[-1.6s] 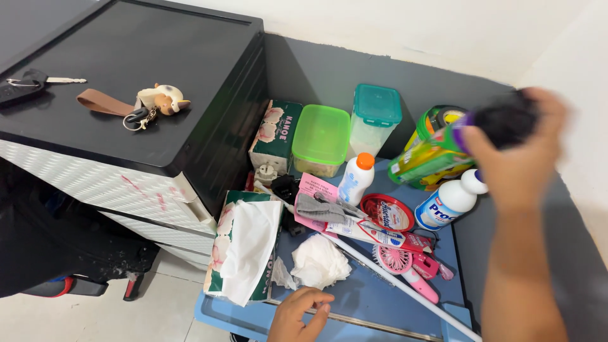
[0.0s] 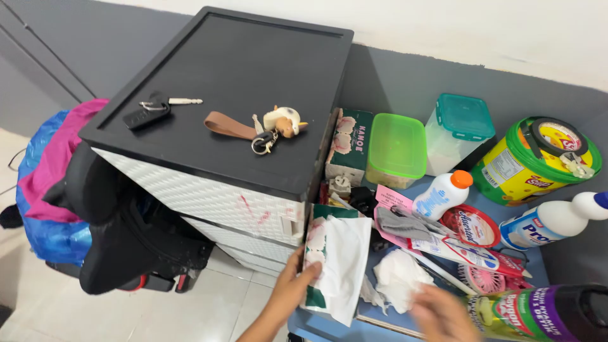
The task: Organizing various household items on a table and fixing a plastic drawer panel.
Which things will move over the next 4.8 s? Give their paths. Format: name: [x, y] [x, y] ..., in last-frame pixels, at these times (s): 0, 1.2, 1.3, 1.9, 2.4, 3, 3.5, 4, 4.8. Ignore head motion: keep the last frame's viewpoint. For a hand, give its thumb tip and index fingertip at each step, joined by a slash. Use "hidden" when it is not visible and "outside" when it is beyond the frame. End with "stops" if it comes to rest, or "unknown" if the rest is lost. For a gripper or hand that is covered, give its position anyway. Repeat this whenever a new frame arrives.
green aerosol spray can: [532, 314] [532, 314] [532, 314] [532, 314] [532, 314] [532, 314] [521, 311] [460, 272] [363, 245]
open green tissue pack with tissue sticking out: [334, 261] [377, 254] [388, 198] [353, 132] [353, 125] stops
left hand: [316, 264]/[306, 246] [336, 281]/[324, 238] [339, 250]/[327, 211] [332, 259]/[334, 237] [330, 264]/[333, 244] [340, 275]/[346, 262] [346, 299]/[351, 288] [380, 312]/[381, 269] [354, 292]/[353, 241]

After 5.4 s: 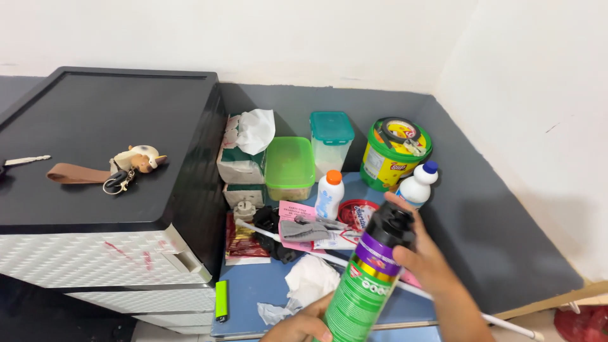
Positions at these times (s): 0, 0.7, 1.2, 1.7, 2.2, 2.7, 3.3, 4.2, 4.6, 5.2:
green aerosol spray can: [369, 280] [382, 158] [366, 160] [341, 158] [334, 159] stops
white bleach bottle with blue cap: [415, 187] [415, 187] [415, 187] [415, 187] [415, 187] [410, 207] [378, 172] [359, 176] stops
white bottle with orange cap: [329, 196] [329, 196] [329, 196] [329, 196] [329, 196] [329, 196] [329, 196] [329, 196] [329, 196] [335, 215]
left hand: [327, 338]/[359, 291] [332, 302]/[336, 282] [321, 315]/[324, 295] [328, 314]/[331, 297] [323, 315]/[327, 299] [319, 315]/[324, 300] [317, 318]/[322, 301] [310, 318]/[313, 301] [308, 316]/[311, 300] [323, 274]/[305, 242]
right hand: [387, 254]/[390, 214] [391, 130]/[416, 96] [370, 141]/[383, 108] [344, 156]/[348, 119] [347, 153]/[356, 113] [411, 195]/[422, 176] [382, 160]/[392, 142] [353, 169]/[358, 150] [359, 171]/[366, 160] [336, 221]/[350, 193]

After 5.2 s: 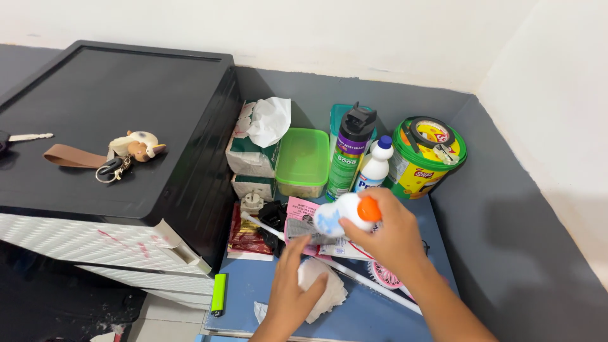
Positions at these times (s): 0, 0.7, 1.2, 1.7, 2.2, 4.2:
white bottle with orange cap: [344, 215] [375, 275] [416, 182] [399, 175] [397, 177] [374, 182]
white telescopic rod: [353, 276] [353, 276] [353, 276] [353, 276] [353, 276] [498, 292]
left hand: [324, 276]/[309, 240] [357, 313]/[364, 293] [319, 293]/[325, 275] [311, 288]/[315, 274] [311, 290]/[317, 274] outside
right hand: [342, 223]/[362, 194] [408, 242]/[396, 227] [428, 175]/[443, 161] [402, 164]/[413, 152] [406, 166]/[416, 148] outside/[461, 322]

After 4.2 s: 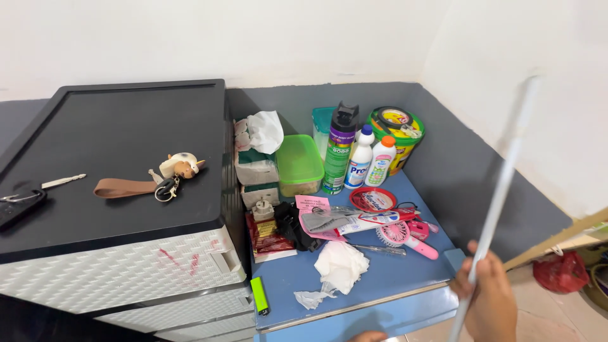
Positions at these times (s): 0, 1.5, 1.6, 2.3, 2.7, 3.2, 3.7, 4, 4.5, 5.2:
white telescopic rod: [495, 211] [309, 283] [308, 283] [220, 331] outside outside [235, 327] [242, 328] [245, 332] [240, 337]
left hand: [359, 339]/[365, 334] outside outside [262, 320]/[266, 305] [265, 323]/[274, 309] [279, 319]/[285, 306] [281, 311]/[288, 299] [284, 310]/[289, 299] [285, 312]/[291, 303] [286, 315]/[292, 305]
right hand: [483, 262]/[473, 247] [434, 210]/[422, 209] [429, 211]/[414, 210] [291, 287]/[278, 271] [308, 286]/[300, 268] [318, 283]/[317, 273] [316, 281]/[306, 264] [317, 280]/[309, 275] [318, 282]/[309, 275] [322, 280]/[306, 272]

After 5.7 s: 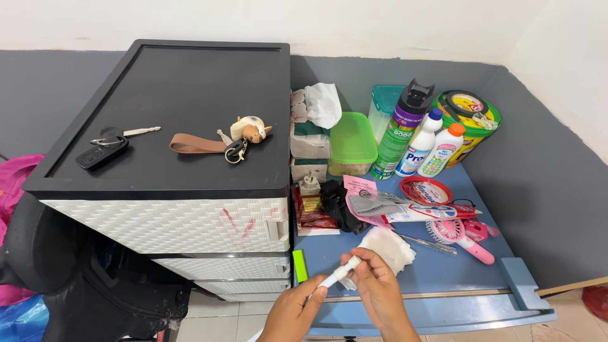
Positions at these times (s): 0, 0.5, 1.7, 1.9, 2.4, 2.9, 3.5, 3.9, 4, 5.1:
white telescopic rod: [299, 302] [304, 306] [334, 265] [372, 245] [535, 168] outside outside outside [562, 0] [516, 51]
Formula Genio toothbrush package: [429, 212] [429, 212] [429, 212] [429, 212] [429, 212] [429, 212] [429, 212] [429, 212] [429, 212] [403, 221]
left hand: [324, 289]/[328, 281] [325, 293]/[330, 284] [345, 259]/[355, 250] [372, 262]/[374, 234] [433, 263]/[437, 259] [510, 162]/[498, 143] [479, 199]/[470, 189] [482, 204]/[471, 194] [481, 204]/[471, 194] [387, 269]/[385, 261]
right hand: [364, 264]/[354, 251] [354, 270]/[353, 265] [298, 324]/[289, 308] [318, 309]/[312, 300] [500, 185]/[485, 163] [563, 46]/[574, 27] [530, 26]/[543, 18] [527, 22]/[530, 29] [524, 21]/[532, 29] [433, 225]/[427, 215]

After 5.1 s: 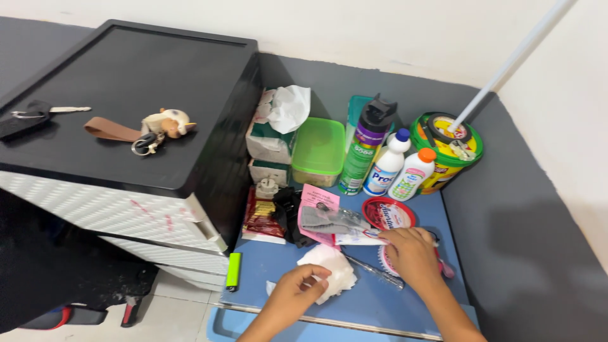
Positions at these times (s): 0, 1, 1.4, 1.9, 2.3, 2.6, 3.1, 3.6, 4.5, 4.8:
Formula Genio toothbrush package: [369, 237] [345, 244] [296, 237] [292, 235] [288, 240] [285, 233] [272, 272] [132, 326] [119, 336] [123, 327]
left hand: [324, 284]/[327, 275] [330, 275]/[335, 270] [323, 267]/[319, 252] [318, 262]/[324, 259] [318, 260]/[321, 251] [315, 254]/[320, 245] [272, 319]/[277, 289] outside/[132, 341] outside/[137, 336] outside/[138, 335]
right hand: [387, 246]/[383, 235] [355, 245]/[348, 238] [346, 281]/[350, 272] [344, 280]/[344, 274] [340, 293]/[336, 293] [342, 288]/[341, 282] [332, 281]/[333, 276] outside/[182, 334] [158, 339]/[162, 323] outside/[139, 335]

